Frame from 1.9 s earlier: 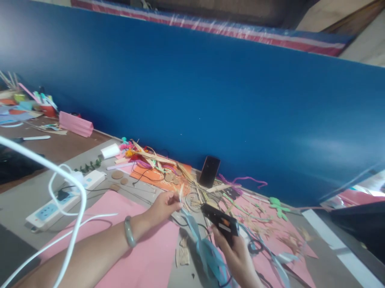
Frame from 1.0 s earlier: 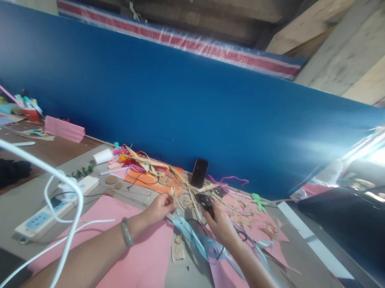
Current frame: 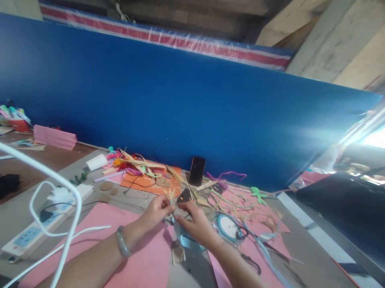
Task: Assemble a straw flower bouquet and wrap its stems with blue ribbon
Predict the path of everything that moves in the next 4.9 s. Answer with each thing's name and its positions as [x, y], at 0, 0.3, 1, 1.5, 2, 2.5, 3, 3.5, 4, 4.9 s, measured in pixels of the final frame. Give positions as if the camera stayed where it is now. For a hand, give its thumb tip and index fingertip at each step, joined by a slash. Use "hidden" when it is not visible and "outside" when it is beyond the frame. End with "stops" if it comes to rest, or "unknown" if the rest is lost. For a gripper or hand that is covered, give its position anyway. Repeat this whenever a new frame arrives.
black-handled scissors: [245, 247] [245, 247] [245, 247] [245, 247] [250, 252] [253, 255] [280, 266] outside [202, 259] [200, 246]
light blue satin ribbon: [185, 238] [184, 237] [206, 236] [209, 236] [193, 236] [193, 237] [194, 237] [194, 236] [190, 232] [190, 228]
left hand: [176, 206]/[169, 207] [176, 205]/[167, 207] [176, 206]/[169, 208] [176, 207]/[168, 209] [176, 207]/[167, 208] [174, 206]/[167, 207] [176, 208]/[170, 206] [177, 208]/[170, 206] [178, 208]/[171, 208] [181, 212]/[175, 212]
right hand: [179, 213]/[179, 206] [176, 219]/[177, 216] [178, 213]/[176, 216] [178, 215]/[176, 216] [213, 231]/[211, 224] [252, 258]/[254, 267] [276, 269]/[256, 257] outside [198, 268]/[203, 259] [189, 252]/[196, 245]

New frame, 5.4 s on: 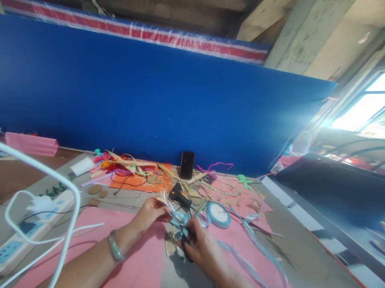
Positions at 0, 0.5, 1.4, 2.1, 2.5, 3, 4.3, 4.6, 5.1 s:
black-handled scissors: [182, 228] [184, 227] [186, 228] [189, 230] [188, 230] [189, 229] [188, 227] [189, 227] [231, 216]
light blue satin ribbon: [180, 218] [182, 217] [182, 218] [184, 221] [186, 220] [185, 219] [185, 219] [185, 218] [189, 225]
left hand: [174, 206]/[169, 210] [173, 206]/[170, 207] [173, 208]/[169, 209] [174, 210]/[170, 211] [174, 211]/[170, 211] [176, 211]/[170, 211] [176, 213]/[172, 214] [177, 215]/[172, 215] [170, 204]/[167, 207]
right hand: [185, 240]/[188, 233] [189, 240]/[190, 234] [190, 241]/[191, 234] [191, 240]/[193, 234] [186, 246]/[191, 230] [188, 244]/[193, 232] [186, 241]/[192, 228] [186, 242]/[192, 227] [221, 222]/[229, 216]

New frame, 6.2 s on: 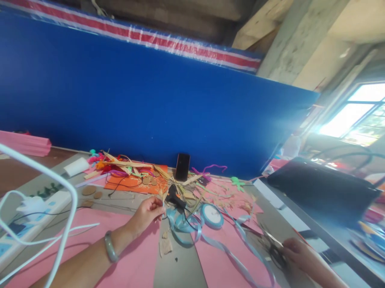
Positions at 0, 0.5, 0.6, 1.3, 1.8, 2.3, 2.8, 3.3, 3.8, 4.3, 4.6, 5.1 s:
small straw flower: [164, 198] [166, 200] [167, 201] [172, 217] [179, 210] [179, 208] [179, 209] [176, 214] [174, 211] [173, 211] [173, 218] [174, 222]
left hand: [167, 208]/[162, 207] [168, 210]/[163, 209] [168, 213]/[165, 212] [168, 217]/[168, 218] [171, 227]/[172, 218] [174, 219]/[169, 224] [175, 230]/[169, 225] [173, 222]/[172, 218] [170, 217]/[168, 218] [173, 217]/[168, 220] [172, 219]/[169, 221] [172, 222]/[170, 225]
right hand: [280, 240]/[288, 247] [260, 229]/[260, 238] [242, 226]/[242, 231] [172, 217]/[172, 220] [174, 211]/[176, 217] [174, 212]/[174, 217] [173, 215]/[173, 218] [171, 217]/[173, 222] [179, 211]/[179, 221] [178, 213]/[179, 220] [179, 211]/[179, 219] [178, 213]/[178, 216]

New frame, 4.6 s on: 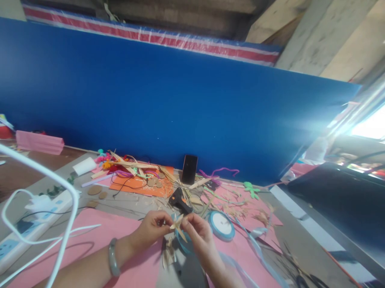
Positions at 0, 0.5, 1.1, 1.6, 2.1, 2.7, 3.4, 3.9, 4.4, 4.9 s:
small straw flower: [177, 226] [178, 230] [178, 227] [177, 229] [178, 233] [178, 242] [174, 212] [169, 204] [168, 200] [164, 194]
straw flower bouquet: hidden hidden hidden hidden hidden hidden hidden [261, 219] [247, 187] [192, 185]
light blue satin ribbon: [183, 242] [183, 242] [183, 242] [183, 242] [183, 242] [183, 242] [183, 242] [183, 242] [206, 287] [176, 251]
left hand: [176, 227]/[172, 229] [176, 230]/[173, 233] [176, 227]/[173, 230] [176, 226]/[173, 230] [177, 230]/[174, 235] [178, 239]/[177, 243] [173, 224]/[169, 222] [170, 216]/[167, 215] [169, 214]/[166, 211] [167, 206]/[165, 205]
right hand: [183, 219]/[184, 227] [183, 222]/[183, 225] [182, 223]/[183, 231] [181, 225]/[182, 231] [182, 223]/[184, 231] [181, 227]/[183, 234] [244, 210]/[242, 214] [251, 230]/[249, 233] [235, 213]/[236, 219] [182, 204]/[181, 209]

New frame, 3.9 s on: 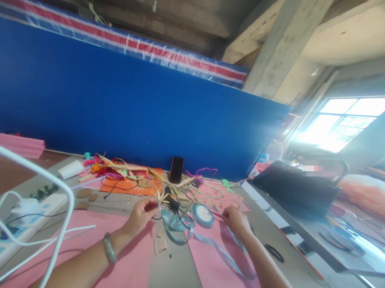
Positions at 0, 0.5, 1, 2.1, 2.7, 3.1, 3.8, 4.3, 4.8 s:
small straw flower: [161, 198] [159, 195] [156, 190] [164, 203] [166, 205] [168, 205] [167, 203] [165, 204] [169, 199]
straw flower bouquet: [233, 206] [221, 178] [180, 180] [178, 187] [170, 185] [170, 187] [169, 188] [166, 189] [161, 187]
light blue satin ribbon: [179, 226] [194, 235] [176, 225] [175, 224] [173, 227] stops
left hand: [162, 209]/[158, 208] [161, 206]/[158, 205] [160, 199]/[157, 199] [167, 213]/[162, 213] [167, 208]/[164, 213] [167, 212]/[163, 212] [166, 210]/[162, 207] [167, 210]/[161, 214] [164, 208]/[164, 210]
right hand: [226, 216]/[225, 218] [213, 199]/[214, 204] [172, 197]/[171, 201] [169, 202]/[168, 210] [164, 207]/[161, 215] [164, 207]/[166, 216] [162, 209]/[162, 217] [163, 207]/[165, 210] [165, 203]/[167, 212]

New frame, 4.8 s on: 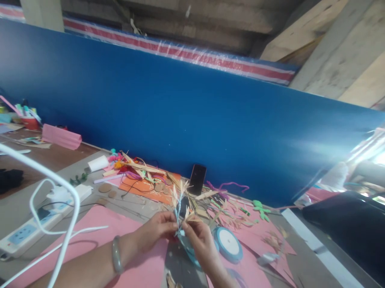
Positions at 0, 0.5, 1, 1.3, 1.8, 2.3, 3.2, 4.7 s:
straw flower bouquet: [179, 199] [186, 201] [181, 193] [178, 190] [180, 191] [183, 193] [185, 200] [186, 200]
light blue satin ribbon: [188, 249] [189, 248] [190, 252] [190, 252] [187, 246] [187, 250] [185, 257] [181, 254]
left hand: [181, 226]/[180, 228] [182, 224]/[177, 225] [179, 218]/[176, 222] [177, 214]/[174, 219] [178, 216]/[176, 221] [179, 221]/[175, 224] [181, 230]/[178, 228] [181, 230]/[173, 234]
right hand: [183, 221]/[183, 231] [184, 221]/[182, 229] [181, 232]/[177, 233] [180, 230]/[180, 234] [184, 224]/[183, 232] [185, 221]/[185, 232] stops

